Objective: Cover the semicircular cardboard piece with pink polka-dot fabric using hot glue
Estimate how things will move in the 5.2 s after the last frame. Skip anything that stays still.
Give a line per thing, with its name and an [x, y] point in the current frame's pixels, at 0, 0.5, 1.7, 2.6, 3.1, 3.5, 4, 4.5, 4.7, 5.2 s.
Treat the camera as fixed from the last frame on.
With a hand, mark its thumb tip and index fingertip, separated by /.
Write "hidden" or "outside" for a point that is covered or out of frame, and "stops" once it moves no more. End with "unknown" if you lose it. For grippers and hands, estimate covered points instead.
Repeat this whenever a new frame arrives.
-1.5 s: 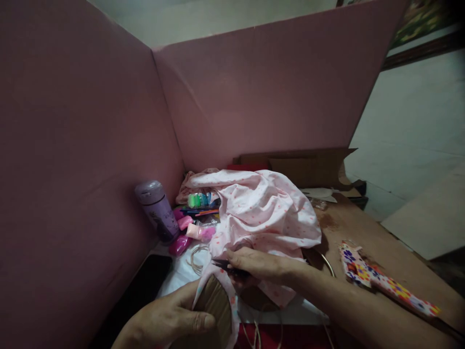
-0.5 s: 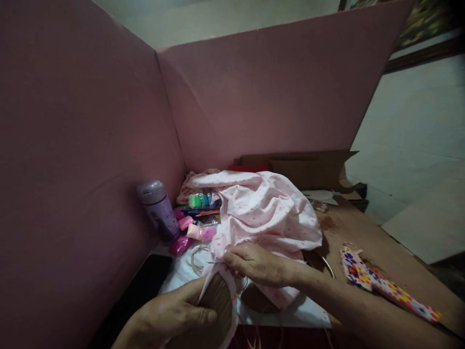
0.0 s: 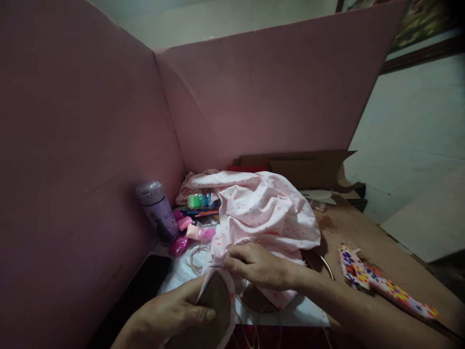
semicircular cardboard piece with pink fabric backing: [211, 311] [212, 311] [218, 308] [250, 302] [250, 265] [255, 259] [259, 260] [259, 260] [260, 259] [252, 254]
small black thread snips: [223, 266] [222, 262] [244, 248] [280, 248] [283, 257] [287, 253] [289, 254] [289, 251] [290, 251] [294, 255]
left hand: [215, 319]/[231, 288] [217, 318]/[233, 286] [217, 317]/[235, 280] [255, 299]/[267, 278] [251, 251]/[255, 240] [234, 243]/[232, 218] [238, 245]/[248, 239] [232, 238]/[245, 234] [236, 242]/[247, 234] [253, 257]/[254, 241]
right hand: [222, 262]/[235, 274] [220, 262]/[232, 273] [232, 252]/[235, 259] [284, 242]/[273, 255] [264, 264]/[261, 257] [270, 261]/[266, 249] [273, 259]/[269, 254] [275, 259]/[277, 258] stops

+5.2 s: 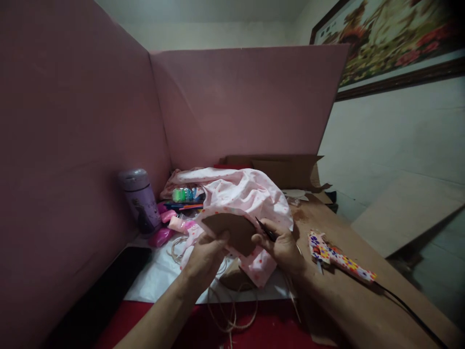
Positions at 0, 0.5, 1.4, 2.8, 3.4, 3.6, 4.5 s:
semicircular cardboard piece with pink fabric backing: [230, 232] [217, 221] [235, 224] [242, 239] [242, 239] [243, 240] [217, 227]
small black thread snips: [267, 231] [263, 238] [272, 228] [260, 269] [261, 269] [258, 276] [265, 245]
left hand: [230, 232]/[232, 220] [213, 221]/[211, 206] [222, 227]/[220, 220] [244, 263]/[249, 226] [250, 280]/[259, 232] [251, 275]/[260, 234] [214, 226]/[208, 204]
right hand: [252, 235]/[255, 237] [247, 239]/[249, 243] [257, 231]/[260, 233] [265, 246]/[253, 244] [265, 248]/[254, 246] [262, 253]/[253, 249] [254, 244]/[241, 238]

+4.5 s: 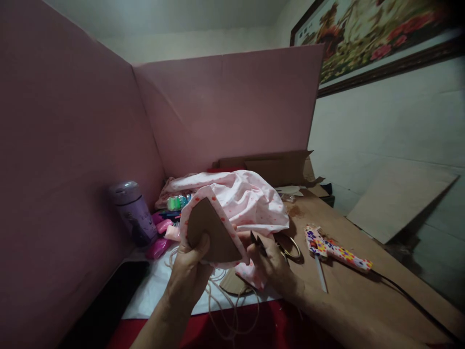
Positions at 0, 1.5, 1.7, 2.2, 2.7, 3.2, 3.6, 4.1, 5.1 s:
semicircular cardboard piece with pink fabric backing: [211, 233] [215, 233] [216, 234] [214, 237] [222, 240] [225, 243] [228, 243] stops
small black thread snips: [259, 246] [260, 244] [259, 244] [256, 245] [263, 236] [260, 248] [259, 249] [261, 245] [258, 243]
left hand: [208, 232]/[200, 211] [182, 224]/[201, 209] [199, 231]/[199, 206] [208, 227]/[207, 212] [214, 230]/[214, 220] [222, 232]/[218, 214] [224, 235]/[225, 220] [212, 229]/[218, 214] [214, 231]/[222, 218]
right hand: [248, 247]/[236, 242] [242, 247]/[248, 252] [243, 247]/[248, 252] [239, 250]/[245, 255] [248, 236]/[243, 246] [248, 244]/[244, 245] [247, 247]/[247, 250] [245, 243]/[249, 251] [245, 242]/[249, 251]

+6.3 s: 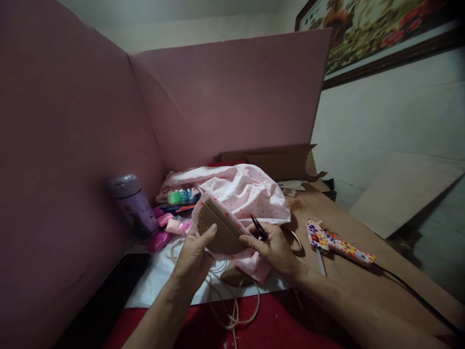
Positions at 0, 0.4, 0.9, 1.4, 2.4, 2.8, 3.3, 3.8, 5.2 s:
semicircular cardboard piece with pink fabric backing: [219, 230] [221, 232] [222, 230] [194, 213] [196, 215] stops
small black thread snips: [259, 230] [259, 231] [258, 237] [252, 227] [250, 239] [251, 239] [251, 238] [253, 241] [252, 242]
left hand: [218, 224]/[217, 211] [213, 233]/[214, 206] [230, 237]/[220, 214] [195, 214]/[187, 199] [194, 215]/[195, 201] stops
right hand: [242, 236]/[245, 241] [245, 237]/[246, 241] [248, 238]/[246, 244] [257, 221]/[248, 234] [247, 221]/[242, 245] [248, 220]/[241, 245] [246, 222]/[241, 243] stops

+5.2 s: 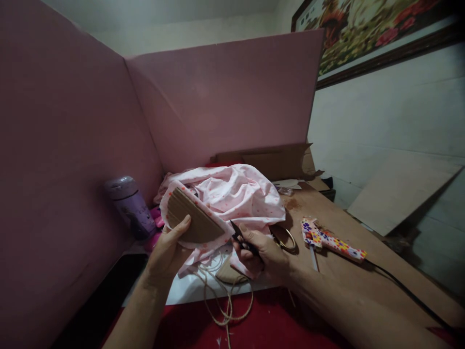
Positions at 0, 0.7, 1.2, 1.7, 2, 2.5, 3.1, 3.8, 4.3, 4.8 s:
right hand: [239, 224]/[236, 247] [237, 226]/[233, 250] [239, 228]/[235, 260] [237, 229]/[236, 260] [237, 229]/[239, 256] [237, 229]/[238, 256] [237, 230]/[238, 254] [237, 229]/[235, 258] stops

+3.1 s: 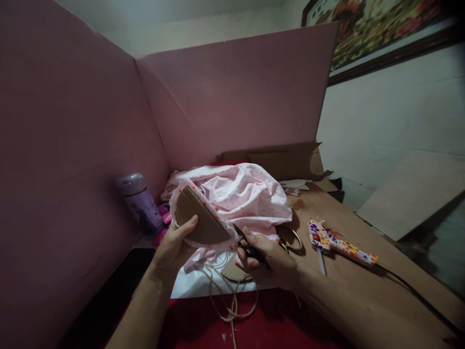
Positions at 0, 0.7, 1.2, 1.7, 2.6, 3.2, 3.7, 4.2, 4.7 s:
left hand: [198, 217]/[198, 203] [199, 217]/[199, 202] [198, 217]/[198, 202] [199, 217]/[199, 202] [199, 217]/[200, 203] [202, 218]/[203, 205] stops

